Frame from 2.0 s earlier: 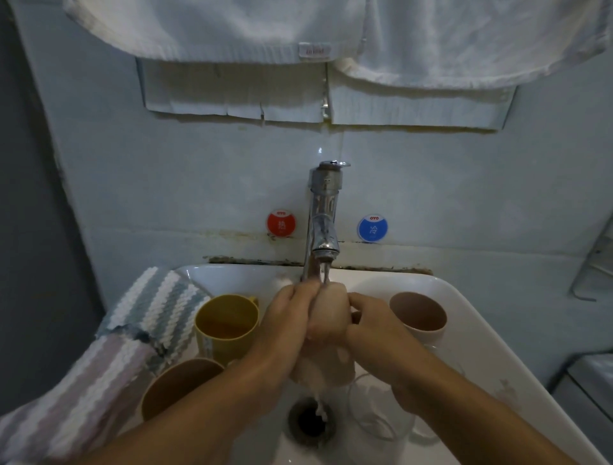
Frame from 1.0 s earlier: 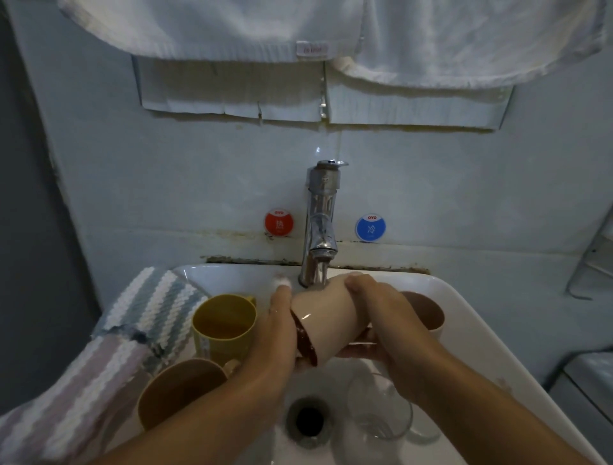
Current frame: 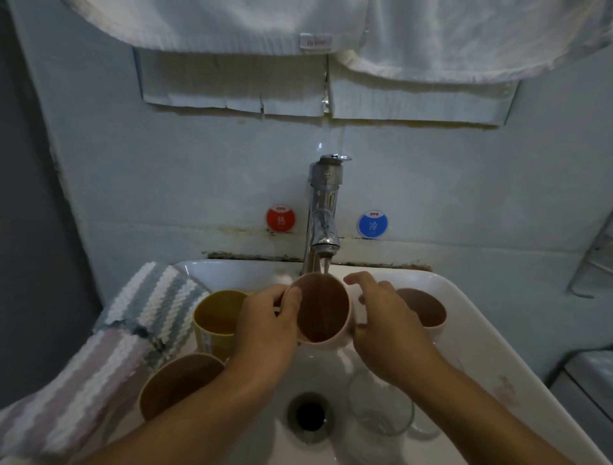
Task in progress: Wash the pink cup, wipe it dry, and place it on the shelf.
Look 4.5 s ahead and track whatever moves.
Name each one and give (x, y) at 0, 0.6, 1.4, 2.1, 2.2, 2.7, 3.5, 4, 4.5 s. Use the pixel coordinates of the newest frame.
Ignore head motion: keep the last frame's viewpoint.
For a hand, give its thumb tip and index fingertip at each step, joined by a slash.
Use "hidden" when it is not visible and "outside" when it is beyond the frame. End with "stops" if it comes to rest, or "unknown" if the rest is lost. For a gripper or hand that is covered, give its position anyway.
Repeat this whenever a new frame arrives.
pink cup: (322, 312) (326, 319) (328, 314) (323, 311) (321, 308) (321, 323) (324, 325) (323, 322) (317, 318)
left hand: (296, 281)/(311, 295) (301, 281)/(314, 289) (297, 318)/(319, 285) (324, 336)/(305, 279) (330, 342)/(304, 270) (322, 362)/(337, 332) (322, 367)/(345, 339) (321, 355)/(333, 333) (340, 353)/(337, 347)
right hand: (344, 327)/(343, 277) (318, 358)/(320, 296) (318, 348)/(327, 292) (315, 351)/(326, 291) (313, 350)/(328, 287) (309, 363)/(305, 290) (313, 368)/(308, 293) (312, 363)/(309, 291) (308, 366)/(308, 290)

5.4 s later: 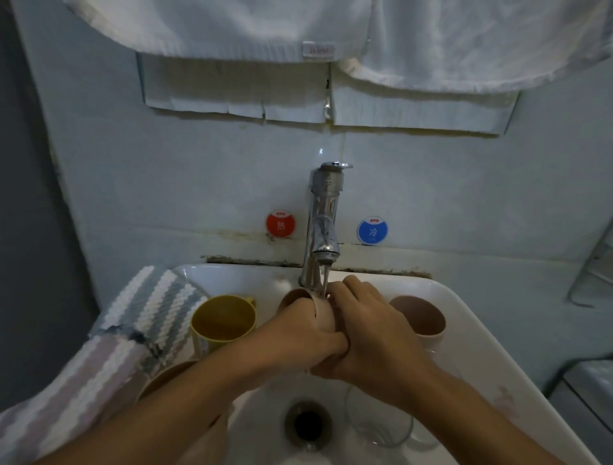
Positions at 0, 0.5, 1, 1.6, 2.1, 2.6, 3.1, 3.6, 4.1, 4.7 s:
pink cup: (314, 316) (322, 315) (321, 327) (319, 309) (324, 308) (318, 316) (319, 310) (318, 315) (323, 316) (324, 315)
left hand: (355, 344)/(345, 333) (346, 344)/(346, 303) (345, 319)/(348, 322) (344, 308)/(337, 326) (351, 312)/(349, 321) (355, 333)/(350, 327) (355, 322)/(356, 323) (346, 322)/(326, 332) (354, 330)/(350, 323) (360, 337)/(344, 339)
right hand: (300, 369)/(311, 292) (314, 373)/(309, 285) (307, 369)/(311, 292) (305, 370)/(312, 280) (314, 363)/(319, 289) (311, 369)/(314, 298) (309, 362)/(316, 297) (309, 364)/(311, 303) (318, 372)/(315, 296) (318, 376)/(316, 297)

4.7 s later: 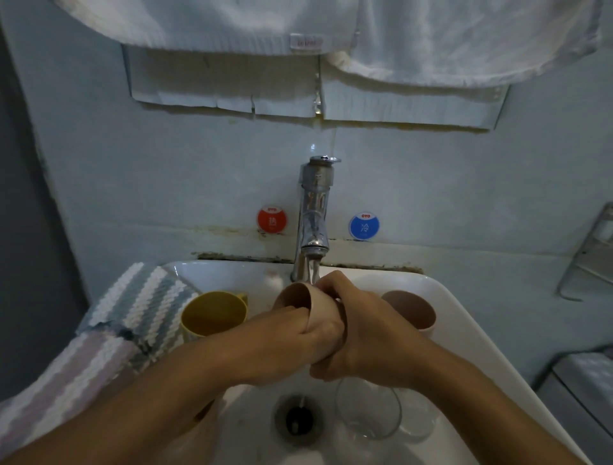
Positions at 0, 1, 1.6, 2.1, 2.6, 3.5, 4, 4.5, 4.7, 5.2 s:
pink cup: (314, 310) (309, 323) (314, 314) (325, 312) (320, 335) (327, 315) (323, 314) (322, 312) (320, 316) (327, 308)
left hand: (348, 331)/(334, 333) (281, 276)/(287, 297) (283, 275)/(295, 295) (306, 279)/(318, 295) (291, 286)/(304, 310) (328, 280)/(330, 288) (345, 315)/(348, 301) (371, 318)/(349, 317) (356, 336)/(342, 315) (337, 339)/(289, 266)
right hand: (308, 370)/(306, 292) (295, 329)/(308, 288) (327, 274)/(326, 270) (342, 259)/(342, 271) (338, 273)/(331, 293) (352, 267)/(343, 288) (343, 275)/(336, 301) (343, 277)/(334, 301) (341, 279)/(332, 304) (328, 281)/(352, 270)

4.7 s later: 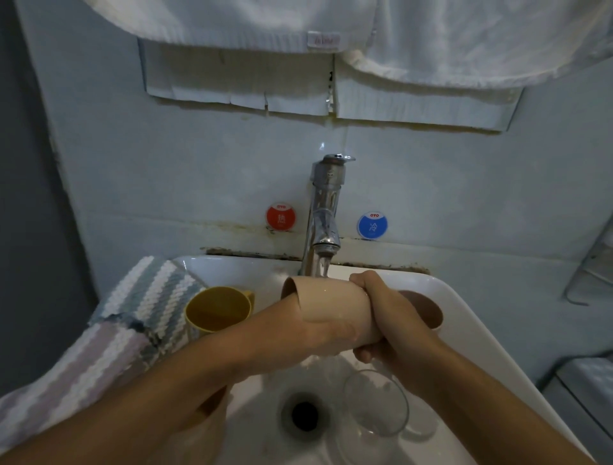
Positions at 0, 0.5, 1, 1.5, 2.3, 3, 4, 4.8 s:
left hand: (366, 333)/(352, 312) (345, 337)/(299, 263) (341, 346)/(330, 316) (337, 351)/(322, 297) (321, 297)/(314, 302) (306, 269)/(312, 277) (321, 195)/(332, 154) (222, 279)/(232, 278)
right hand: (351, 276)/(341, 301) (338, 278)/(361, 269) (303, 327)/(327, 279) (311, 328)/(318, 282) (342, 289)/(350, 286) (318, 344)/(330, 281) (327, 344)/(333, 284) (357, 345)/(331, 281)

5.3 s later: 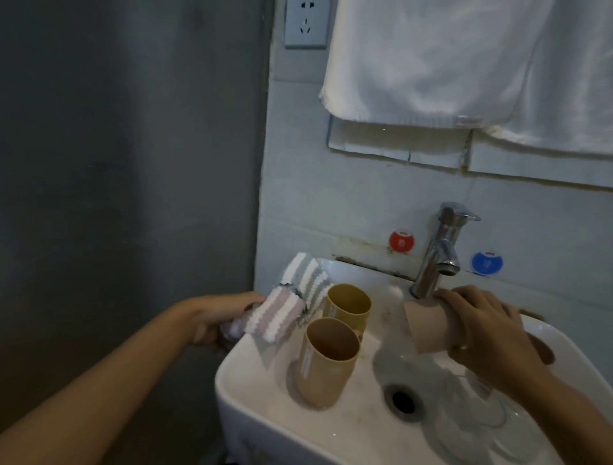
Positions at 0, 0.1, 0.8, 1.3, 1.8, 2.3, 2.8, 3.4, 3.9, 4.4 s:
pink cup: (434, 324) (433, 324) (421, 307) (421, 290) (405, 293) (405, 301) (408, 298) (412, 299) (404, 301) (402, 293)
pink and white striped cloth: (263, 316) (263, 316) (306, 260) (376, 270) (366, 294) (366, 304) (368, 305) (371, 295) (367, 309) (371, 322)
left hand: (271, 303)/(264, 330) (269, 307)/(266, 318) (309, 254)/(306, 244) (379, 260)/(403, 270) (361, 256)/(383, 270) (363, 265)/(377, 275) (366, 263)/(375, 280) (372, 271)/(375, 262) (371, 279)/(384, 285) (365, 279)/(389, 296)
right hand: (444, 365)/(434, 303) (442, 366)/(433, 303) (408, 349)/(424, 293) (399, 313)/(425, 272) (396, 309)/(416, 266) (391, 313)/(417, 269) (392, 312)/(422, 268) (389, 319)/(420, 279) (402, 310)/(424, 260) (411, 303)/(428, 257)

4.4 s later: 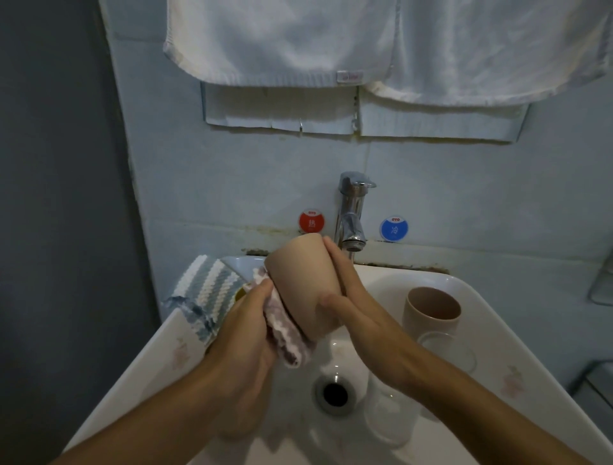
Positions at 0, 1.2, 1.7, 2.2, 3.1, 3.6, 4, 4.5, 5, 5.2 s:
pink cup: (306, 285) (303, 286) (306, 290) (312, 298) (314, 311) (314, 295) (313, 298) (320, 295) (323, 272) (315, 284)
pink and white striped cloth: (283, 323) (282, 330) (282, 330) (286, 334) (285, 338) (292, 341) (290, 336) (286, 330) (294, 343) (294, 351)
left hand: (267, 275)/(299, 287) (270, 273)/(301, 294) (270, 272)/(294, 290) (276, 276)/(297, 291) (277, 282)/(297, 299) (284, 287)/(305, 304) unknown
right hand: (315, 295)/(329, 237) (303, 303)/(325, 250) (305, 294)/(325, 251) (314, 285)/(328, 248) (300, 321)/(326, 264) (303, 316)/(328, 258) (306, 306)/(333, 257) (296, 324)/(334, 255) (299, 318)/(343, 238) (288, 329)/(329, 246)

